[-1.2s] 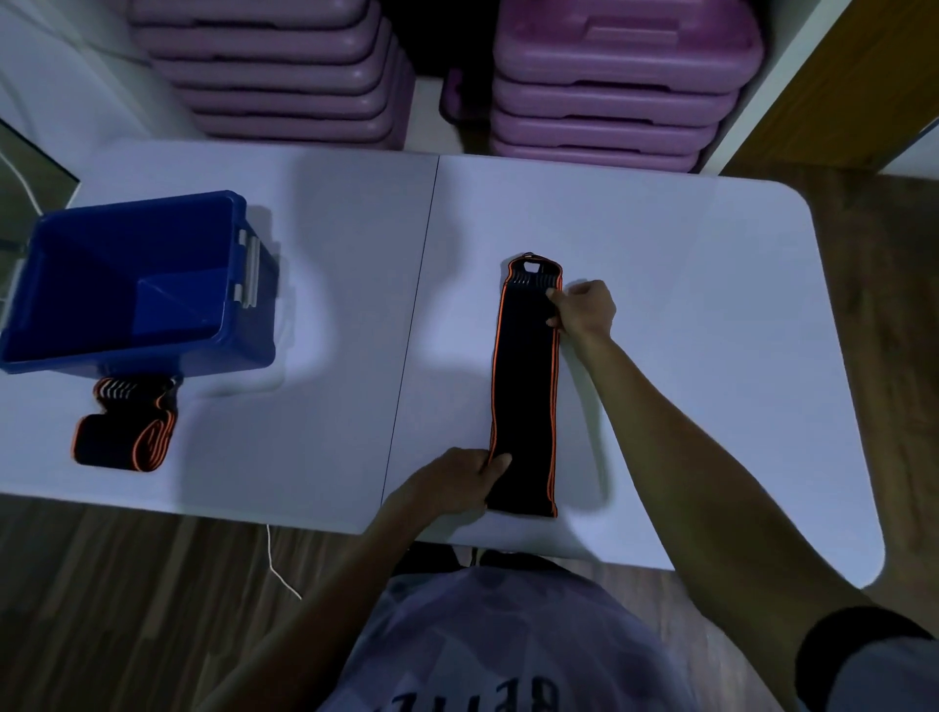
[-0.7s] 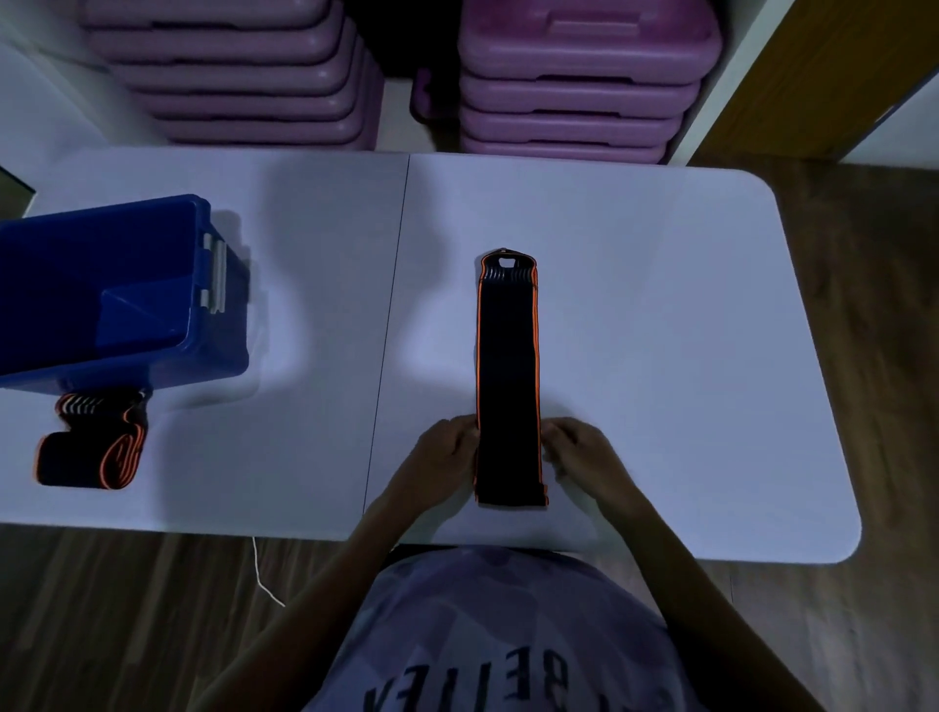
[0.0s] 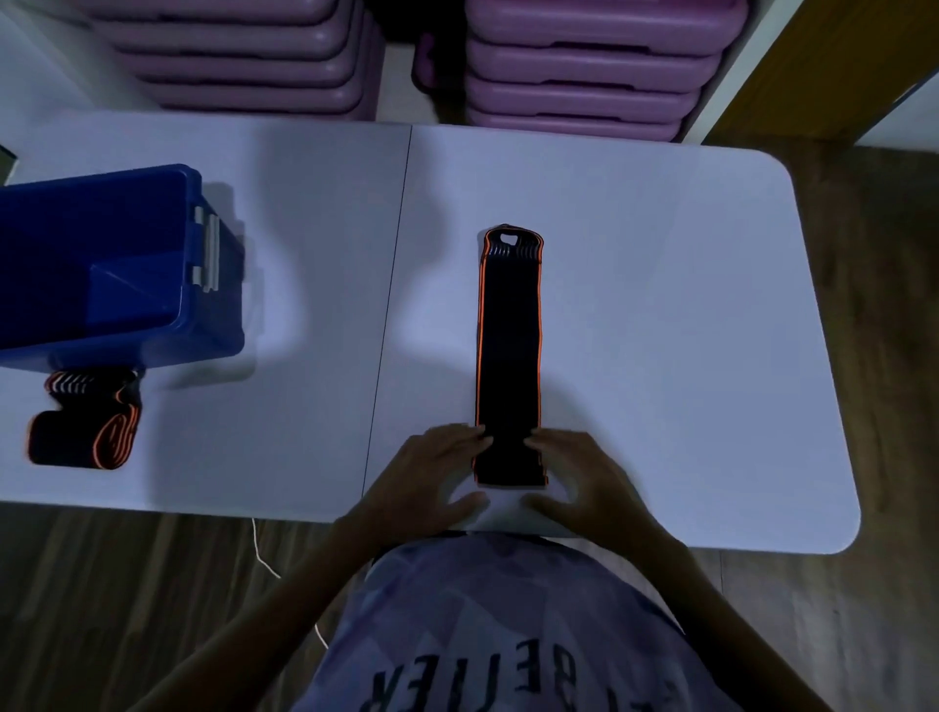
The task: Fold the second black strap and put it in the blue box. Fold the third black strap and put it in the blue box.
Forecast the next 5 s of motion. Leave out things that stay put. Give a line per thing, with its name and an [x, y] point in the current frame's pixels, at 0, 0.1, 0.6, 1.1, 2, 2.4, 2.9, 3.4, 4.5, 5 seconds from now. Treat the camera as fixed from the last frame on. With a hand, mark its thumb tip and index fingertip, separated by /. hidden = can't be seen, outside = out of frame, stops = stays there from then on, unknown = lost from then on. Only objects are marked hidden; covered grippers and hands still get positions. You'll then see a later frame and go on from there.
black strap with orange edges: [511, 357] [510, 356] [510, 342] [514, 323] [499, 328] [504, 350] [510, 355] [508, 346] outside outside
left hand: [483, 486]/[486, 439] [485, 478]/[489, 452] [483, 454]/[483, 417] [490, 375]/[475, 387] [483, 359]/[468, 378] [486, 423]/[488, 368] [481, 364]/[470, 396] [473, 317]/[456, 331] outside outside
right hand: [524, 489]/[526, 443] [525, 484]/[520, 459] [523, 449]/[523, 436] [536, 382]/[534, 368] [528, 352]/[541, 349] [536, 412]/[530, 370] [535, 397]/[538, 390] [512, 355]/[523, 367] [12, 318]/[11, 316] [10, 343]/[13, 342]

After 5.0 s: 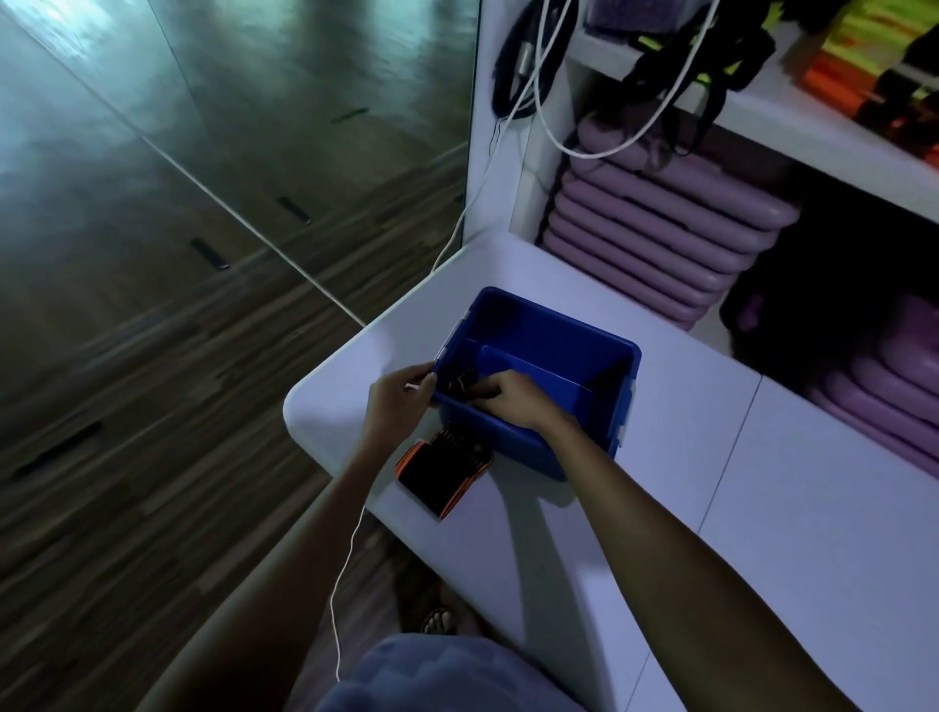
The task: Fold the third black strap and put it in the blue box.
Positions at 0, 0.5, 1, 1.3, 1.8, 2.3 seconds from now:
black strap with orange edges: [443, 471] [446, 474] [442, 475] [453, 427] [505, 351] [507, 356]
left hand: [429, 377]/[440, 364] [414, 449]/[415, 445] [410, 471]/[414, 462] [394, 419]/[417, 414] [437, 374]/[442, 379] [441, 371]/[453, 367]
right hand: [471, 402]/[462, 397] [491, 469]/[496, 468] [427, 494]/[444, 498] [456, 454]/[472, 429] [515, 345]/[515, 336] [501, 359]/[509, 334]

